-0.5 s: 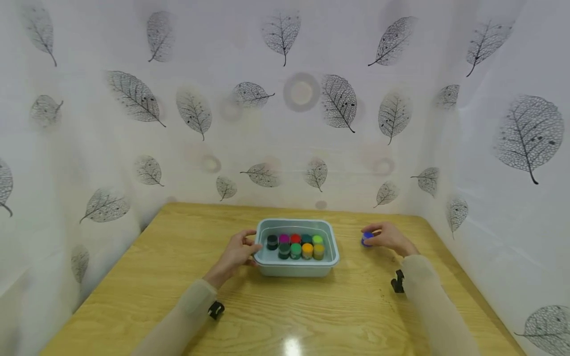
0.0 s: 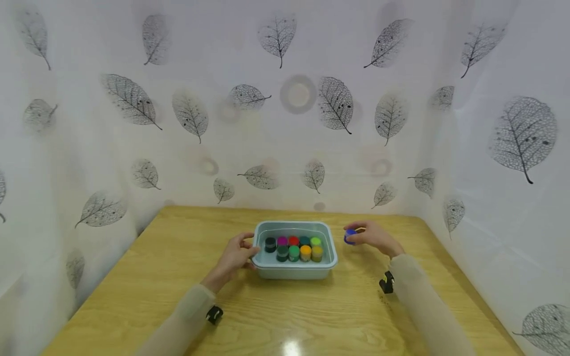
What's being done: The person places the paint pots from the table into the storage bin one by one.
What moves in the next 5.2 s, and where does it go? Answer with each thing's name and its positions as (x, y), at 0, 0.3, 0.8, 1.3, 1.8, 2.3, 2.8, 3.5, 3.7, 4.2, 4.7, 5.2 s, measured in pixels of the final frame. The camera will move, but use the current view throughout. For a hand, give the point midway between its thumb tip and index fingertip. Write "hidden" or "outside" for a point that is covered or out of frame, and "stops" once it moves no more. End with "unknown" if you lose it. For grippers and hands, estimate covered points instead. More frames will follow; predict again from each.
blue paint pot: (350, 236) (343, 232) (331, 230) (314, 232) (295, 237) (282, 245) (276, 246) (273, 245) (272, 247) (271, 250) stops
right hand: (346, 235) (338, 230) (325, 228) (307, 231) (289, 238) (278, 246) (272, 246) (269, 247) (267, 247) (268, 252) stops

